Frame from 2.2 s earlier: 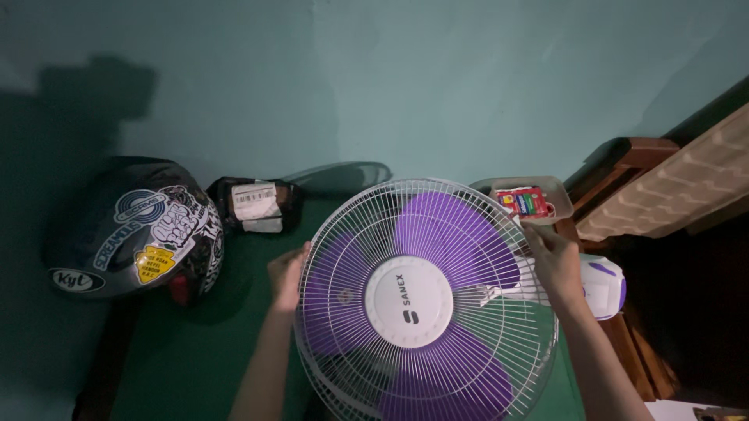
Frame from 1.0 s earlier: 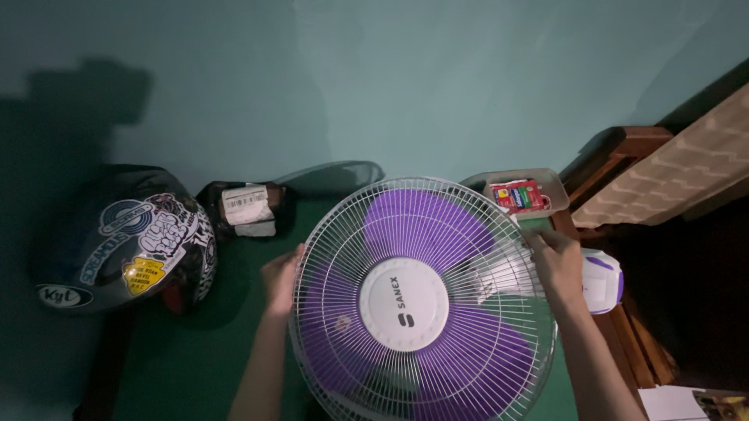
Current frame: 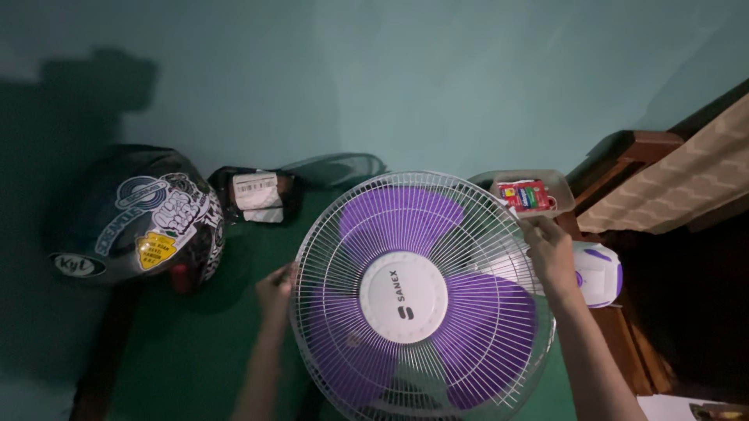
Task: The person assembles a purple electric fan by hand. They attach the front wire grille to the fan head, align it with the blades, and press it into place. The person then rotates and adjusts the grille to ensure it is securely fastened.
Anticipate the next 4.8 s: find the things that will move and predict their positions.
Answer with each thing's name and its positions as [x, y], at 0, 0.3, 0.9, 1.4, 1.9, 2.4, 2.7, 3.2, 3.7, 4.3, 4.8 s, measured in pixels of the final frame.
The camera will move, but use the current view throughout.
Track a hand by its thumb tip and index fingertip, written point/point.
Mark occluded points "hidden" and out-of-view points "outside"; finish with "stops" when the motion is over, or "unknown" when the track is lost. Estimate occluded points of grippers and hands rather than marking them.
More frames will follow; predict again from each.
white and purple electric fan with wire grille: [421, 298] [424, 298] [425, 287] [426, 289] [425, 287] [419, 289] [419, 290] [419, 283] [423, 283] [423, 280] [429, 284]
left hand: [294, 266]/[294, 264] [291, 279]/[295, 280] [297, 330]/[311, 328] [302, 331]/[305, 324] [299, 339]/[317, 340] [310, 345]/[312, 337] [309, 350]/[309, 337] [312, 350]/[310, 335] [325, 364]/[324, 347] [337, 378]/[338, 357] [339, 376]/[339, 356]
right hand: [524, 223]/[519, 223] [524, 222]/[518, 222] [530, 219]/[525, 208] [529, 217]/[527, 216] [528, 215]/[527, 213] [513, 253]/[529, 218] [516, 256]/[536, 232] [527, 254]/[525, 230] [533, 255]/[537, 238] [536, 251]/[540, 237] [548, 294]/[544, 269]

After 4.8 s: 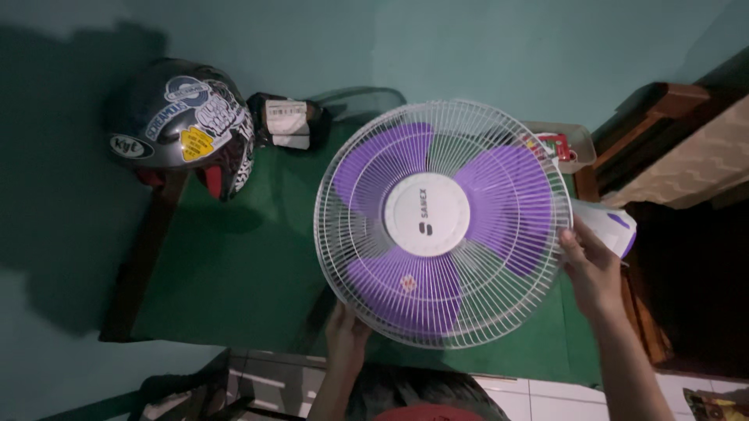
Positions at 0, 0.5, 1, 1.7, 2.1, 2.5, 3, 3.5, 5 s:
white and purple electric fan with wire grille: [444, 221] [440, 216] [440, 209] [440, 201] [439, 200] [438, 199] [441, 196] [446, 193] [456, 197]
left hand: [349, 301]/[351, 287] [378, 306]/[352, 278] [369, 290]/[346, 272] [354, 267]/[344, 255] [344, 278]/[349, 269] [351, 284]/[352, 277] [349, 279]/[352, 279] [349, 264]/[351, 270] [378, 243]/[372, 248]
right hand: [563, 232]/[562, 211] [559, 226]/[559, 210] [550, 253]/[542, 234] [535, 227]/[543, 201] [539, 225]/[544, 196] [536, 225]/[553, 192] [542, 224]/[553, 190] [532, 225]/[559, 188] [511, 223]/[520, 213]

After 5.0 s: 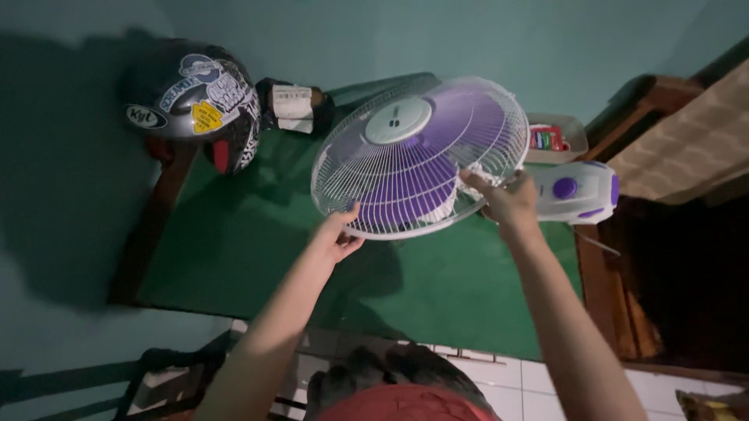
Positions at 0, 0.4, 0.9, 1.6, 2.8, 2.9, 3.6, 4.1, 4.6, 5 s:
white and purple electric fan with wire grille: [425, 160] [423, 161] [424, 158] [417, 160] [413, 157] [415, 155] [412, 155] [422, 149] [416, 147] [416, 148]
left hand: [357, 208]/[352, 214] [354, 216]/[347, 223] [355, 218]/[353, 226] [374, 216]/[373, 227] [378, 227]/[383, 236] [377, 228]/[383, 235] [391, 219]/[395, 222] [388, 204]/[387, 205] [390, 208]/[392, 210] [385, 208]/[388, 214]
right hand: [465, 176]/[478, 170] [464, 184]/[479, 170] [461, 182]/[475, 172] [453, 186]/[485, 176] [470, 197]/[489, 171] [472, 196]/[489, 169] [457, 193]/[480, 178] [445, 194]/[477, 184] [466, 172]/[537, 124] [463, 172]/[508, 126]

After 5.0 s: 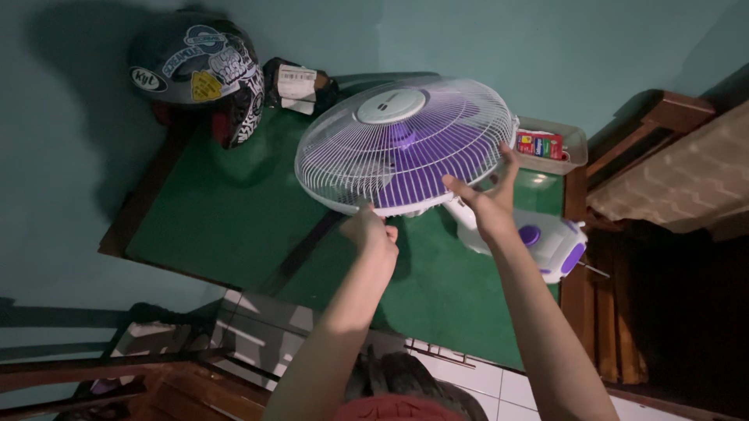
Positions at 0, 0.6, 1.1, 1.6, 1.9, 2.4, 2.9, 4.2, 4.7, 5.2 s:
white and purple electric fan with wire grille: [408, 150] [413, 145] [415, 144] [414, 142] [412, 139] [411, 141] [407, 138] [384, 181] [379, 172] [373, 166]
left hand: [369, 203]/[372, 210] [385, 171]/[387, 178] [381, 170]/[357, 195] [432, 207]/[442, 166] [427, 188]/[438, 162] [429, 192]/[439, 162] [432, 197]/[436, 167] [290, 149]/[313, 161] [284, 153]/[303, 170] [346, 56]/[347, 69]
right hand: [447, 180]/[502, 144] [426, 180]/[491, 156] [420, 183]/[490, 162] [432, 191]/[487, 161] [468, 206]/[472, 152] [469, 190]/[462, 151] [466, 185]/[458, 150] [470, 147]/[487, 131] [443, 132]/[477, 114] [425, 134]/[477, 104]

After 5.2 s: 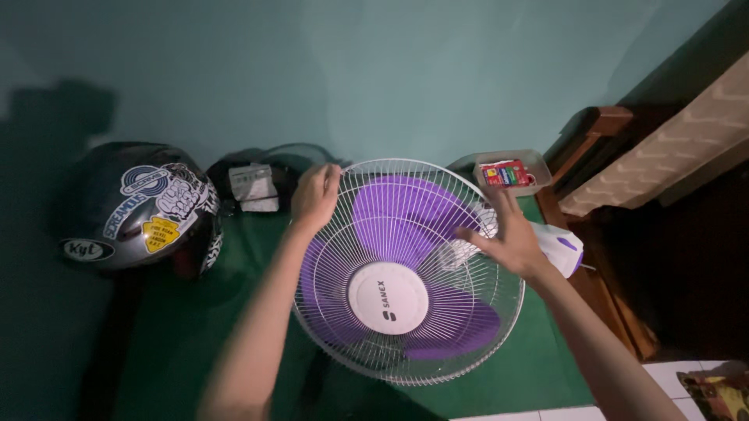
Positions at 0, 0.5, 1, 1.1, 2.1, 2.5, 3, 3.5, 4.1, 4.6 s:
white and purple electric fan with wire grille: [407, 274] [409, 270] [418, 277] [419, 277] [420, 280] [419, 281] [415, 288] [414, 294] [416, 293] [423, 291]
left hand: [334, 169]/[334, 177] [337, 173]/[336, 171] [377, 166]/[366, 176] [376, 166]/[366, 175] [339, 217]/[334, 200] [340, 220]/[331, 203] [319, 256]/[316, 238] [313, 264]/[304, 248] [328, 355]/[326, 345] [331, 362]/[330, 351]
right hand: [462, 237]/[488, 184] [444, 208]/[476, 172] [411, 207]/[441, 168] [411, 207]/[442, 168] [446, 171]/[447, 173] [445, 170]/[447, 181] [398, 217]/[409, 175] [371, 234]/[375, 189] [314, 303]/[296, 249] [303, 328]/[301, 286]

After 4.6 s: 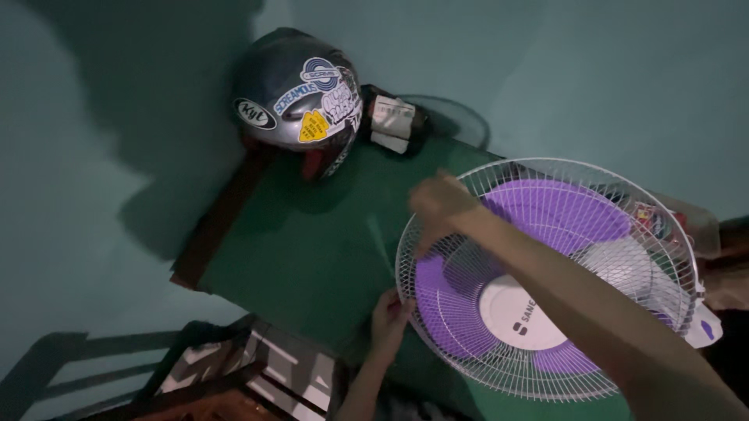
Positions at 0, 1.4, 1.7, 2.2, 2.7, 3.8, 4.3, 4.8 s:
white and purple electric fan with wire grille: [543, 283] [521, 265] [511, 259] [490, 249] [504, 245] [499, 238] [494, 240] [500, 248]
left hand: [409, 299]/[407, 288] [601, 219]/[611, 174] [567, 191]/[565, 149] [426, 342]/[435, 343] [460, 355]/[460, 346] [389, 276]/[394, 281] [384, 227]/[387, 229] [417, 165]/[404, 157]
right hand: [421, 258]/[431, 221] [627, 319]/[647, 287] [625, 313]/[609, 283] [639, 310]/[603, 286] [638, 335]/[606, 308] [607, 354]/[596, 321] [643, 260]/[621, 258] [658, 214]/[653, 200]

